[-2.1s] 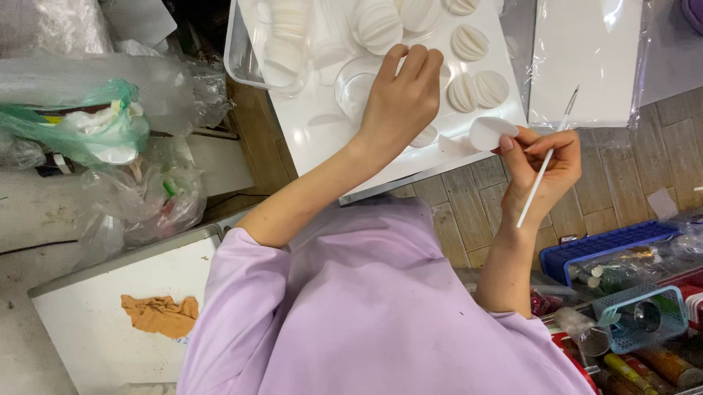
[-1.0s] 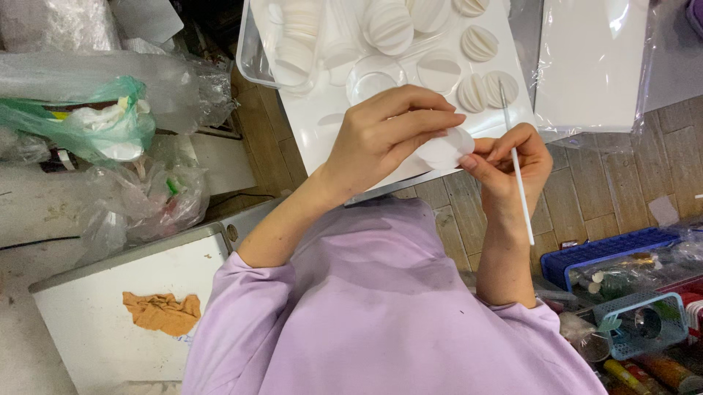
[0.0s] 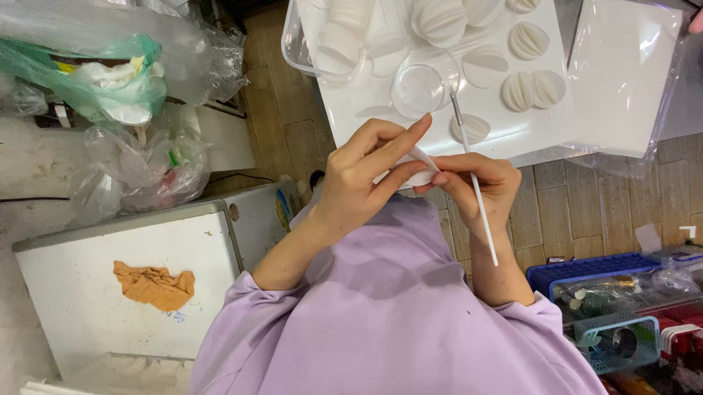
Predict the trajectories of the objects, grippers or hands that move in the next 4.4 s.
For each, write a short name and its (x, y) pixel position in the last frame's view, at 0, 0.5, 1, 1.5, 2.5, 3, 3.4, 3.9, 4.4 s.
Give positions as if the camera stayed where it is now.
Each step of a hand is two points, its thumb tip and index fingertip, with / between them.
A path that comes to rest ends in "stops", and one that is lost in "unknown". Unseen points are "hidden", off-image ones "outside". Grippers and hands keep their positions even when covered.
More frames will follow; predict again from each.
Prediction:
thin white paintbrush: (473, 177) (467, 186) (500, 176) (534, 177) (461, 58) (527, 197) (537, 185) (470, 77) (496, 155)
folded white paper circle stack: (417, 168) (429, 215) (443, 179) (427, 184) (350, 171) (396, 183) (387, 171) (371, 147) (389, 154)
left hand: (419, 163)/(425, 118) (396, 190)/(424, 174) (426, 206)/(429, 177) (419, 212)/(408, 163) (324, 181)/(344, 164) (362, 184)/(389, 177) (358, 176)/(381, 166) (367, 169)/(358, 123) (374, 163)/(393, 129)
right hand: (435, 172)/(435, 160) (481, 212)/(451, 208) (453, 174)/(464, 161) (442, 202)/(473, 182) (428, 65)/(443, 70) (474, 216)/(454, 187) (462, 188)/(457, 161) (438, 75)/(453, 78) (438, 149)/(435, 142)

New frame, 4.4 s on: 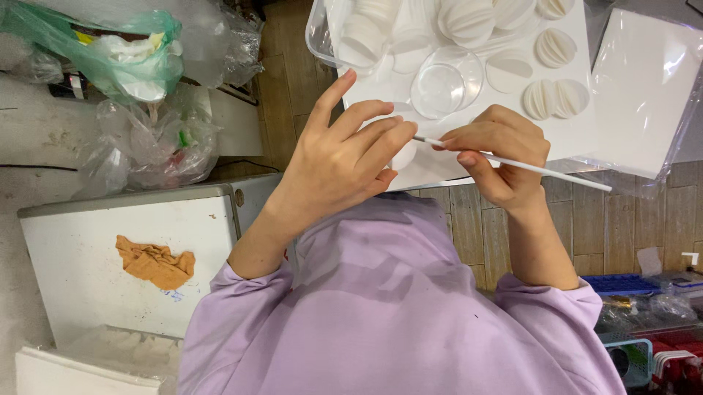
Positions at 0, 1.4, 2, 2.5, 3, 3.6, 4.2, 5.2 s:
thin white paintbrush: (512, 162) (485, 176) (515, 178) (488, 171) (487, 178) (483, 185) (480, 178) (560, 92)
folded white paper circle stack: (402, 151) (456, 178) (483, 150) (461, 138) (471, 144) (461, 161) (457, 172) (450, 156)
single white paper circle: (394, 110) (394, 110) (408, 108) (426, 143) (431, 154) hidden hidden hidden
left hand: (386, 160)/(409, 126) (438, 205)/(440, 168) (403, 113)/(392, 114) (416, 143)/(406, 155) (425, 159)/(427, 151) (430, 167)/(413, 142) (417, 179)/(417, 175) (410, 62)/(416, 36)
right hand: (453, 151)/(449, 144) (456, 187)/(460, 181) (468, 163)/(481, 162) (442, 157)/(451, 154) (446, 163)/(457, 160) (442, 177)/(455, 168) (444, 174)/(454, 171) (519, 93)/(535, 92)

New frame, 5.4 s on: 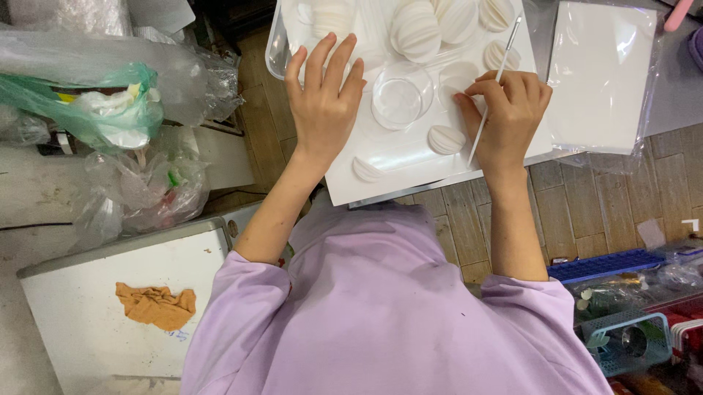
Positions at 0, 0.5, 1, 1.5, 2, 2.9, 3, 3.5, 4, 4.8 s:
thin white paintbrush: (493, 91) (519, 114) (468, 167) (479, 177) (530, 173) (488, 161) (480, 160) (474, 158) (476, 163) (459, 161)
folded white paper circle stack: hidden (475, 107) (417, 166) (437, 177) (500, 145) (444, 158) (440, 153) (432, 151) (433, 164) (437, 197)
left hand: (359, 80)/(358, 67) (347, 73)/(343, 75) (410, 157)/(415, 126) (458, 184)/(454, 151) (445, 94)/(444, 96) (445, 147)/(462, 121) (441, 147)/(458, 114) (429, 142)/(439, 110) (411, 168)/(428, 138) (408, 189)/(421, 164)
right hand: (459, 97)/(471, 96) (486, 105)/(496, 105) (432, 172)/(436, 158) (449, 175)/(456, 168) (509, 150)/(514, 153) (458, 167)/(464, 160) (455, 169)/(460, 158) (453, 165)/(452, 151) (455, 160)/(452, 161) (485, 184)/(458, 180)

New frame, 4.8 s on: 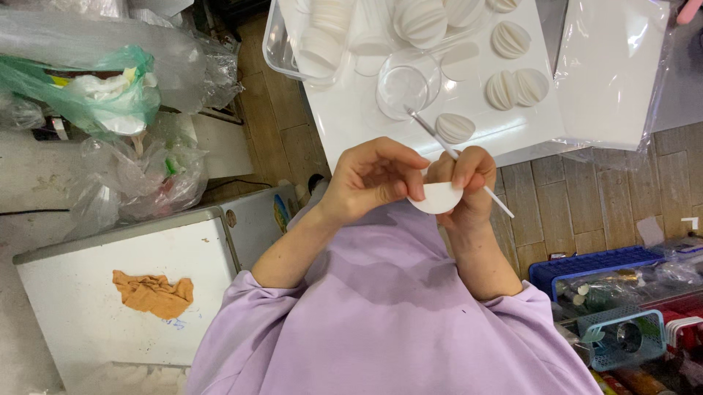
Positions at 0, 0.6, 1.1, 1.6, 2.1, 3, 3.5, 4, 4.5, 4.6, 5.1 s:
thin white paintbrush: (459, 161) (464, 175) (437, 198) (426, 58) (476, 155) (404, 166) (374, 186) (408, 158) (399, 178) stops
folded white paper circle stack: (436, 197) (417, 183) (399, 193) (323, 174) (337, 169) (317, 151) (308, 153) (336, 153) (355, 169) stops
left hand: (407, 189)/(421, 165) (407, 206)/(400, 177) (387, 220)/(384, 177) (295, 181)/(322, 164) (305, 170)/(331, 164) (294, 159)/(316, 134) (289, 165)/(301, 143) (313, 161)/(333, 144) (337, 175)/(351, 156) (341, 178)/(352, 157) (339, 182)/(347, 160)
right hand: (485, 186)/(457, 181) (428, 181)/(433, 164) (386, 217)/(402, 201) (398, 70)/(414, 73) (472, 172)/(451, 147) (374, 168)/(378, 152) (367, 187)/(352, 177) (393, 168)/(382, 154) (368, 180)/(373, 182) (367, 177)/(375, 183) (366, 178)/(381, 183)

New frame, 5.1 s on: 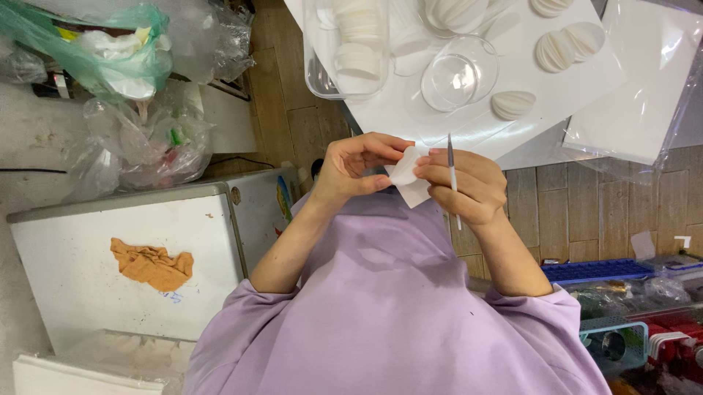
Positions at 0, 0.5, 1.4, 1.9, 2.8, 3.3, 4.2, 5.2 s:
thin white paintbrush: (454, 181) (458, 157) (446, 169) (514, 148) (512, 212) (515, 230) (472, 176) (422, 142)
folded white paper circle stack: (413, 165) (404, 158) (389, 162) (389, 170) (392, 177) (396, 187) (442, 164) (389, 126)
folded white paper circle stack: (405, 168) (402, 158) (389, 162) (389, 170) (392, 177) (396, 186) (443, 164) (390, 126)
left hand: (387, 181)/(397, 157) (390, 161)/(394, 147) (392, 167)/(391, 157) (374, 170)/(380, 156) (380, 168)/(388, 156) (384, 177)/(392, 165) (336, 20)/(332, 7) (310, 33)/(293, 40)
right hand: (420, 179)/(436, 187) (418, 155)/(439, 173) (403, 168)/(412, 159) (471, 137)/(474, 101) (479, 198)/(477, 183) (459, 221)/(458, 197) (451, 163)/(458, 158) (395, 125)/(406, 125)

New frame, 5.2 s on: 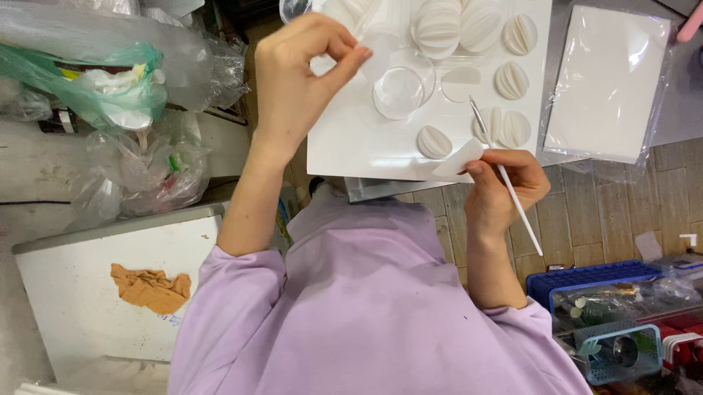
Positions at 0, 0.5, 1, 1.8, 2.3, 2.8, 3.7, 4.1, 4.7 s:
thin white paintbrush: (505, 178) (400, 168) (435, 153) (431, 150) (439, 155) (422, 160) (398, 81) (439, 168) (429, 180)
folded white paper circle stack: (459, 160) (357, 153) (381, 137) (384, 130) (391, 154) (369, 144) (340, 153) (346, 157) (341, 151)
folded white paper circle stack: (459, 160) (357, 153) (381, 137) (384, 130) (391, 154) (369, 144) (340, 153) (346, 157) (341, 151)
single white paper circle: (376, 53) (349, 142) (375, 132) (380, 132) hidden hidden hidden hidden hidden
left hand: (363, 52)/(341, 62) (343, 145)/(331, 156) (367, 132)/(346, 147) (372, 129)/(365, 116) (389, 159)/(386, 128) (363, 147)/(358, 139) (328, 148)/(334, 138) (335, 150)/(341, 140) (329, 145)/(337, 133)
right hand: (467, 159)/(482, 157) (369, 153)/(378, 146) (396, 143)/(410, 133) (395, 131)/(408, 124) (392, 165)/(411, 148) (383, 145)/(386, 132) (373, 88)/(384, 87) (405, 164)/(394, 148) (378, 180)/(368, 167)

